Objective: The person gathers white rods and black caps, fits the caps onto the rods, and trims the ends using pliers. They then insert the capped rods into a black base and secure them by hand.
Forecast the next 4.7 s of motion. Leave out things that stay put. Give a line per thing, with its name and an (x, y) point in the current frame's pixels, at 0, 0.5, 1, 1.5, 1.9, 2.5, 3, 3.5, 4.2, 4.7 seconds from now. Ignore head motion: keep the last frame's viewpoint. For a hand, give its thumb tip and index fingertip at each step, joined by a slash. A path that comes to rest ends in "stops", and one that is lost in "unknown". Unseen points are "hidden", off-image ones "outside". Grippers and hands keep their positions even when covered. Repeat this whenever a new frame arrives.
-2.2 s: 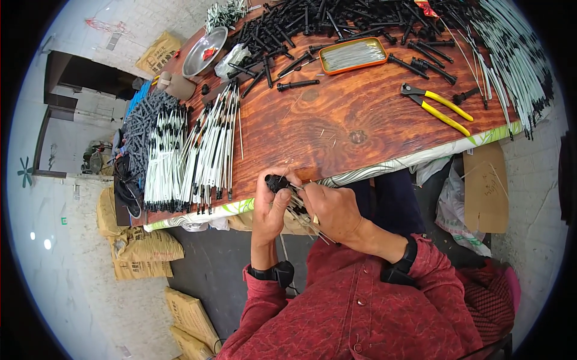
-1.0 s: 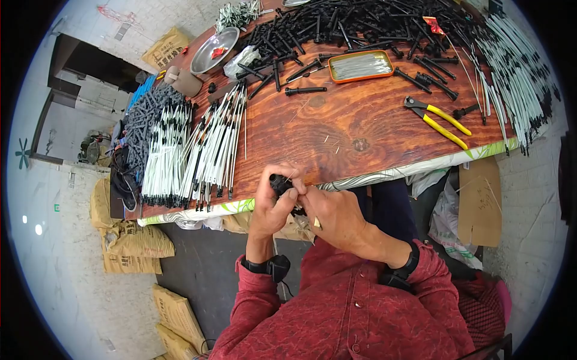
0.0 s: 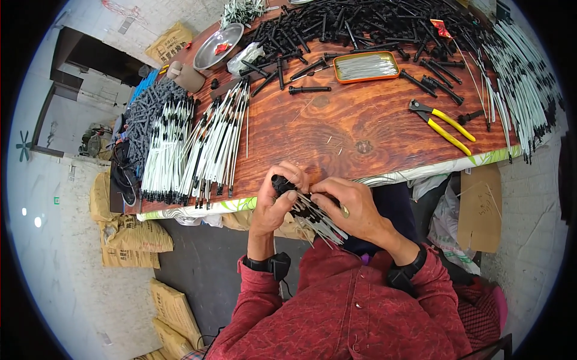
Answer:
bundle of white rods on a black base: (303, 206) (300, 208) (304, 207) (309, 210) (312, 208) stops
yellow-handled cutting pliers: (439, 122) (439, 122) (439, 122) (439, 122) (439, 122) (439, 122) (439, 122) (439, 122) (430, 118) (403, 146)
left hand: (298, 193)/(295, 181) (296, 196)/(290, 184) (300, 195)/(295, 184) (310, 195)/(308, 179) (312, 191)/(308, 175) (313, 190)/(311, 174) (317, 193)/(317, 176) (320, 190)/(318, 176) (323, 189)/(317, 178) (326, 186)/(321, 176)
right hand: (317, 199)/(318, 191) (312, 198)/(315, 195) (318, 195)/(318, 185) (317, 193)/(319, 185) (317, 190)/(321, 184) (330, 188)/(315, 182) (326, 189)/(327, 182) (327, 171)/(331, 171) (430, 133)/(437, 126) (405, 166)/(401, 168)

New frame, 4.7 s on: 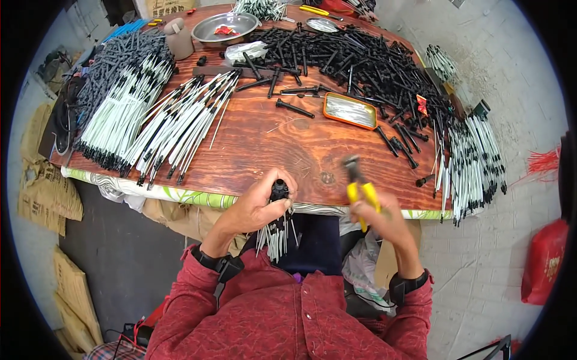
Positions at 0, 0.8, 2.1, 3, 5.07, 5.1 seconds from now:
yellow-handled cutting pliers: (360, 187) (329, 191) (333, 209) (330, 208) (340, 210) (340, 209)
left hand: (291, 203)/(290, 192) (294, 201)/(296, 182) (296, 211)/(306, 191) (295, 211)/(305, 195) (300, 214)/(310, 191) (300, 213)/(310, 191)
right hand: (361, 204)/(356, 205) (353, 202)/(352, 186) (340, 223)/(339, 219) (332, 223)/(339, 217) (350, 236)/(358, 207) (350, 235)/(359, 206)

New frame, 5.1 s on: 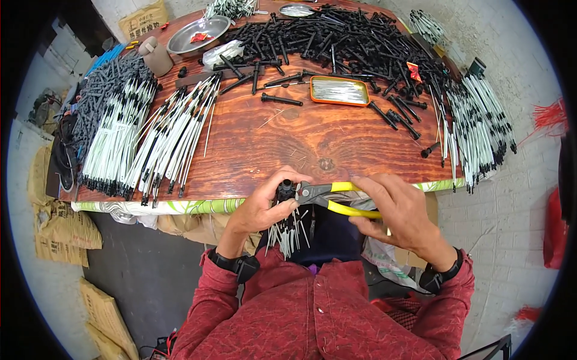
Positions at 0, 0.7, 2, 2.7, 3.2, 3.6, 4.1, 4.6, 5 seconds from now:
yellow-handled cutting pliers: (335, 197) (326, 210) (306, 163) (331, 210) (339, 209) (342, 206) (347, 208) (334, 211) (329, 217)
left hand: (300, 207)/(306, 182) (296, 210)/(303, 185) (292, 205)/(291, 166) (293, 208)/(297, 157) (303, 217)/(311, 168) (303, 216)/(316, 170) (303, 213)/(319, 169) (298, 217)/(311, 170) (296, 222)/(310, 193)
right hand: (352, 221)/(358, 190) (340, 218)/(337, 218) (298, 196)/(298, 176) (338, 227)/(344, 220) (363, 225)/(348, 210) (377, 223)/(351, 207) (378, 224)/(350, 208) (341, 230)/(347, 213) (333, 234)/(337, 231)

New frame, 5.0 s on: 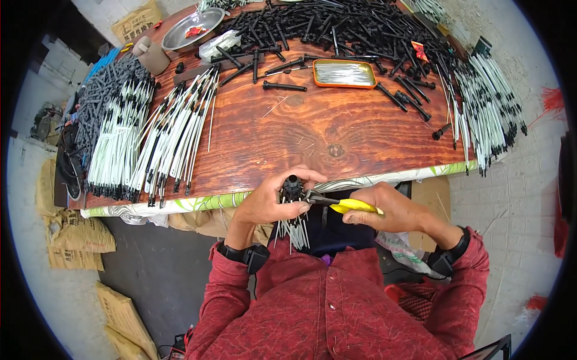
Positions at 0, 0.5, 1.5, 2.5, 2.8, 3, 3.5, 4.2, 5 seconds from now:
yellow-handled cutting pliers: (342, 205) (342, 215) (341, 212) (344, 205) (340, 220) (342, 216) (339, 202) (340, 197) (330, 205)
left hand: (307, 212)/(320, 180) (305, 221)/(316, 196) (298, 222)/(305, 194) (303, 215)/(309, 185) (305, 222)/(314, 191) (304, 221)/(316, 196) (307, 211)/(315, 179) (305, 208)/(309, 181) (303, 211)/(301, 181)
right hand: (346, 223)/(350, 219) (356, 236)/(359, 228) (361, 235)/(363, 202) (362, 224)/(369, 190) (363, 234)/(357, 224) (359, 241)/(354, 230) (367, 209)/(350, 194) (358, 210)/(348, 210) (332, 218)/(337, 214)

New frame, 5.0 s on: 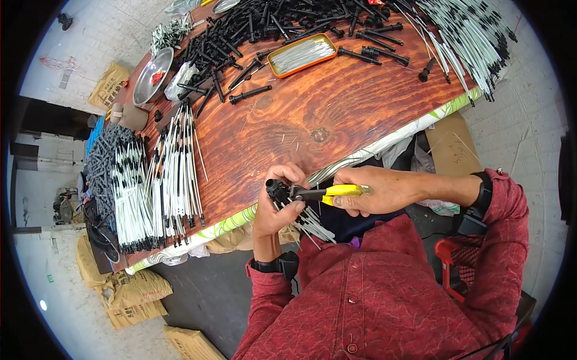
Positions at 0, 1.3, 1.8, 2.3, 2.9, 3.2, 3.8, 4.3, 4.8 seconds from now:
yellow-handled cutting pliers: (332, 193) (330, 188) (330, 193) (328, 194) (336, 183) (337, 183) (337, 183) (341, 189) (344, 210)
left hand: (306, 208)/(295, 179) (304, 209)/(290, 177) (307, 213)/(294, 181) (311, 206)/(296, 180) (313, 202)/(296, 173) (315, 202)/(300, 173) (315, 204)/(307, 176) (315, 207)/(309, 179) (312, 212)/(313, 186)
right hand: (336, 206)/(343, 200) (340, 198)/(348, 186) (339, 203)/(347, 190) (344, 206)/(347, 182) (351, 192)/(356, 172) (355, 190)/(359, 175) (352, 189)/(354, 182) (344, 194)/(351, 197) (343, 214)/(351, 224)

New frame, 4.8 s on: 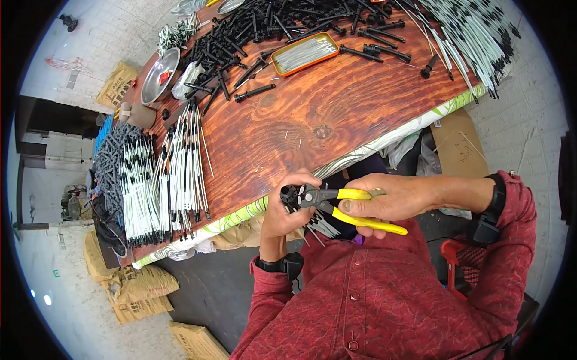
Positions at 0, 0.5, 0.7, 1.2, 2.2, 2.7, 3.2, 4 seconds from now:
bundle of white rods on a black base: (306, 214) (309, 216) (308, 216) (304, 214) (305, 214) (305, 213) (313, 208) (290, 210)
yellow-handled cutting pliers: (343, 205) (348, 207) (349, 204) (341, 199) (341, 206) (343, 203) (350, 181) (320, 191)
left hand: (314, 208)/(314, 182) (319, 208)/(319, 191) (320, 209)/(318, 193) (315, 209)/(313, 191) (314, 206)/(313, 189) (315, 205)/(310, 189) (324, 198)/(322, 179) (295, 209)/(291, 170)
right hand: (341, 209)/(351, 219) (350, 211)/(359, 224) (351, 211)/(359, 220) (342, 206)/(352, 214) (342, 207)/(354, 223) (343, 210)/(354, 216) (359, 195)/(369, 176) (327, 198)/(336, 189)

